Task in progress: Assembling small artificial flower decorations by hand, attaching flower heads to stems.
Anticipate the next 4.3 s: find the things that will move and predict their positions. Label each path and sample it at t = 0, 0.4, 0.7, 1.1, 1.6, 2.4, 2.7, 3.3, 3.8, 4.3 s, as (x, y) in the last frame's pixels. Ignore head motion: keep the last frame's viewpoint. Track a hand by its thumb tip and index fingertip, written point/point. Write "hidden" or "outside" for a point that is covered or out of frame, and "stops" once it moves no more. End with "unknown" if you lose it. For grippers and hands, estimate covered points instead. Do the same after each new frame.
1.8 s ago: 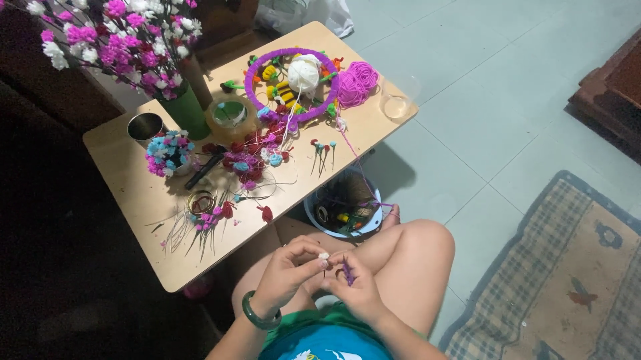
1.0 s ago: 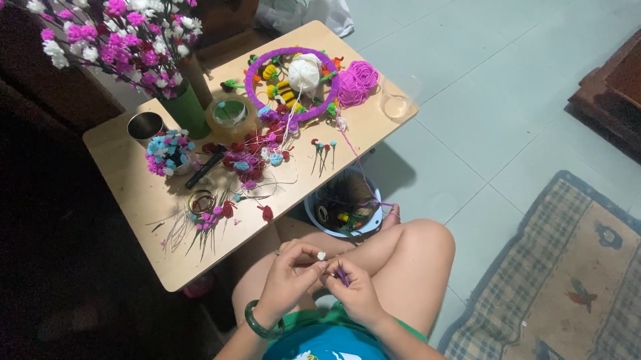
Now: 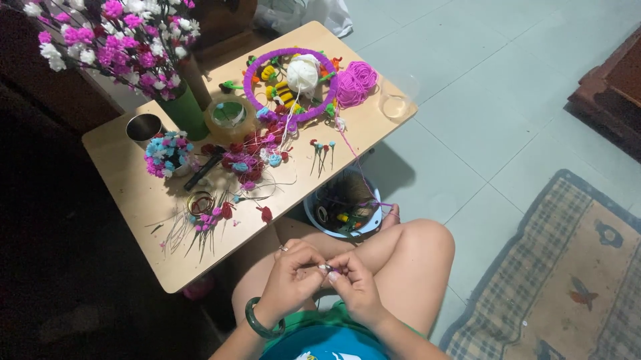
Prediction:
small white flower on wire stem: (324, 267) (324, 270) (321, 259) (318, 258) (322, 262) (325, 268) (330, 262) (329, 254) (329, 259) (322, 259)
left hand: (320, 273)/(323, 272) (318, 276)/(321, 276) (319, 267)/(324, 263) (288, 242)/(290, 217) (320, 267)/(325, 262) (315, 259)/(309, 232) (310, 255)/(308, 232) (316, 264)/(318, 251) (322, 271)/(325, 252) (313, 269)/(318, 257)
right hand: (333, 278)/(329, 266) (333, 277)/(330, 271) (333, 279)/(328, 261) (325, 280)/(325, 278) (324, 280)/(327, 278) (325, 278)/(325, 276) (327, 278)/(326, 277) (330, 275)/(327, 271) (328, 276)/(326, 273) (343, 270)/(338, 259)

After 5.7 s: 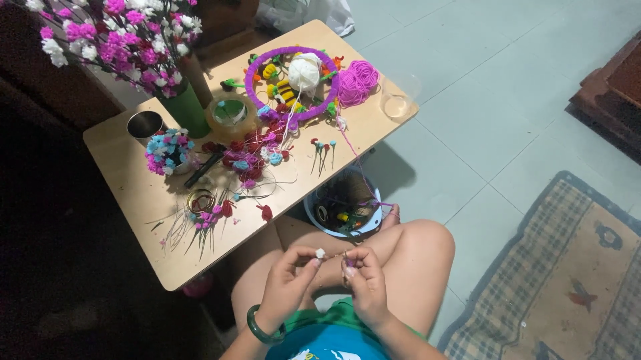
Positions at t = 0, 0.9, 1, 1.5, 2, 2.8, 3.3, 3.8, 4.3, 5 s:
right hand: (349, 270)/(345, 256) (334, 273)/(332, 261) (337, 275)/(333, 261) (334, 279)/(332, 262) (329, 275)/(330, 259) (333, 270)/(329, 262) (332, 274)/(329, 265) (324, 278)/(324, 259) (325, 278)/(324, 271) (330, 278)/(329, 274)

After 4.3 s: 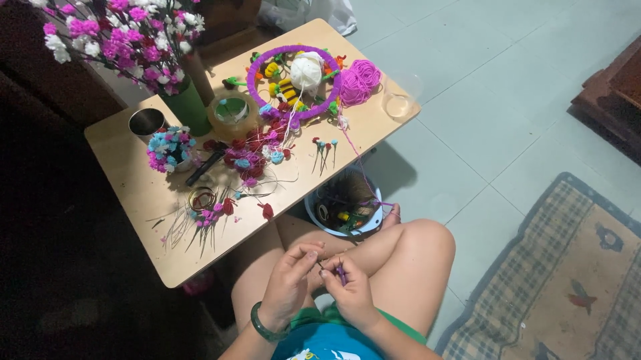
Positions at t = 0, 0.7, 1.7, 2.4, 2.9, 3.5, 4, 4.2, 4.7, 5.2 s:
small white flower on wire stem: (317, 260) (324, 255) (311, 258) (323, 253) (329, 198) hidden hidden hidden hidden hidden
small purple thread snips: (342, 273) (345, 271) (340, 272) (342, 266) (347, 225) (358, 157) (378, 180) (422, 201) (441, 228) (443, 229)
left hand: (313, 256)/(320, 254) (303, 262)/(309, 253) (318, 269)/(319, 261) (326, 262)/(325, 256) (327, 243)/(311, 211) (277, 254)/(288, 244) (277, 253)/(289, 247) (268, 266)/(277, 266) (243, 350)/(226, 356) (215, 258)/(221, 247)
right hand: (325, 277)/(323, 270) (329, 277)/(329, 273) (323, 276)/(324, 269) (323, 267)/(326, 267) (331, 226)/(332, 224) (345, 159)/(355, 154) (364, 177)/(375, 170) (412, 199)/(410, 193) (444, 210)/(437, 201) (440, 214)/(440, 197)

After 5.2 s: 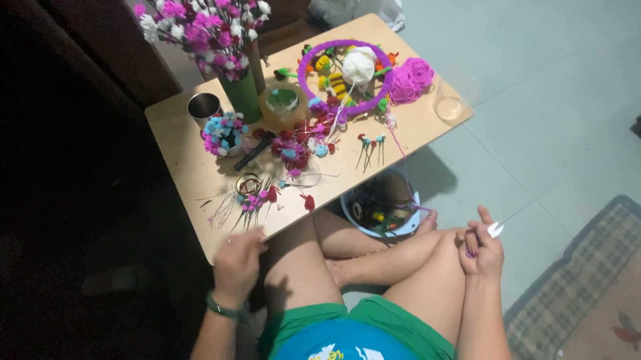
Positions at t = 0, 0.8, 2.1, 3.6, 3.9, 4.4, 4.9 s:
small blue flower on wire stem: hidden hidden (365, 242) (364, 250) (367, 251) (368, 257) (372, 264)
small purple thread snips: (483, 242) (483, 248) (394, 271) (386, 268) (382, 262) (378, 266) (381, 269)
left hand: (256, 240)/(263, 230) (247, 136)/(236, 132) (308, 216)/(340, 224) (363, 256)/(366, 255) (365, 257)/(368, 258) (365, 264)/(369, 264) (369, 271)/(372, 269)
right hand: (482, 225)/(483, 209) (493, 231)/(484, 214) (376, 264)/(370, 264) (392, 259)/(377, 249) (384, 266)/(375, 256) (379, 274)/(376, 260) (379, 279)/(378, 260)

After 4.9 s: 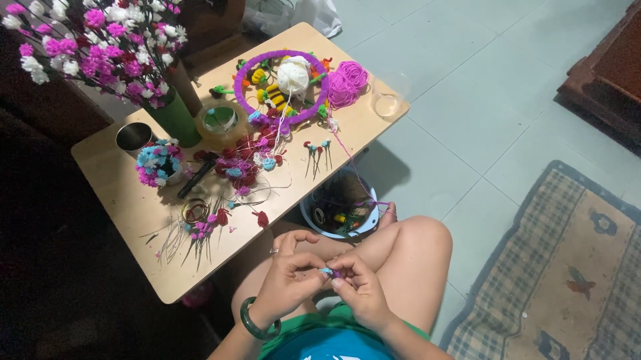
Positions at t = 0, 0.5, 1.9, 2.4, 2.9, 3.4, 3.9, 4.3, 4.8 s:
left hand: (322, 280)/(325, 277) (329, 282)/(326, 282) (322, 271)/(325, 266) (319, 276)/(325, 273) (322, 278)/(325, 275) (324, 281)/(324, 278) (320, 267)/(326, 264) (325, 280)/(324, 267) (322, 272)/(324, 268)
right hand: (337, 284)/(333, 265) (337, 284)/(333, 273) (328, 282)/(321, 272) (334, 280)/(328, 269) (335, 280)/(330, 270) (335, 282)/(330, 275) (327, 285)/(332, 286) (328, 279)/(336, 285) (326, 287)/(330, 288)

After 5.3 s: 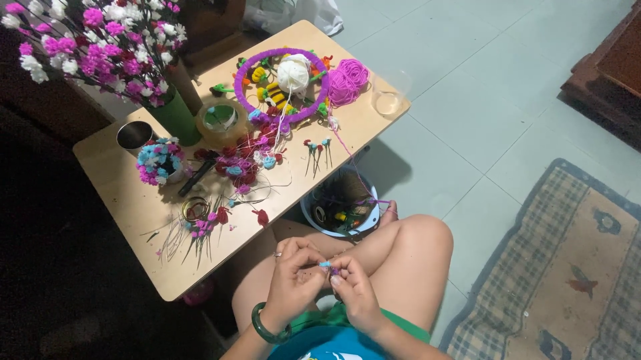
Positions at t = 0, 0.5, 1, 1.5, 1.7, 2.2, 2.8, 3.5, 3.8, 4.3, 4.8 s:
small blue flower on wire stem: (325, 264) (324, 269) (324, 265) (329, 262) (326, 263) (322, 264) (326, 272) (319, 276) (321, 279) (320, 283) (324, 267)
small purple thread snips: (335, 272) (335, 274) (344, 274) (346, 279) (345, 281) (340, 276) (336, 276) (339, 281) (338, 286) (338, 288) (342, 284)
left hand: (320, 275)/(324, 269) (323, 278)/(324, 273) (322, 274)/(325, 269) (311, 268)/(316, 243) (328, 278)/(329, 269) (322, 273)/(323, 272) (324, 281)/(324, 279) (319, 283)/(317, 283) (319, 288)/(316, 287) (318, 291)/(314, 291) (324, 273)/(328, 270)
right hand: (335, 280)/(329, 268) (334, 282)/(331, 271) (339, 283)/(332, 263) (329, 284)/(333, 285) (333, 287)/(334, 282) (332, 283)/(324, 270) (334, 284)/(330, 273) (334, 288)/(330, 279) (331, 292)/(329, 283) (332, 292)/(328, 286) (331, 289)/(329, 289)

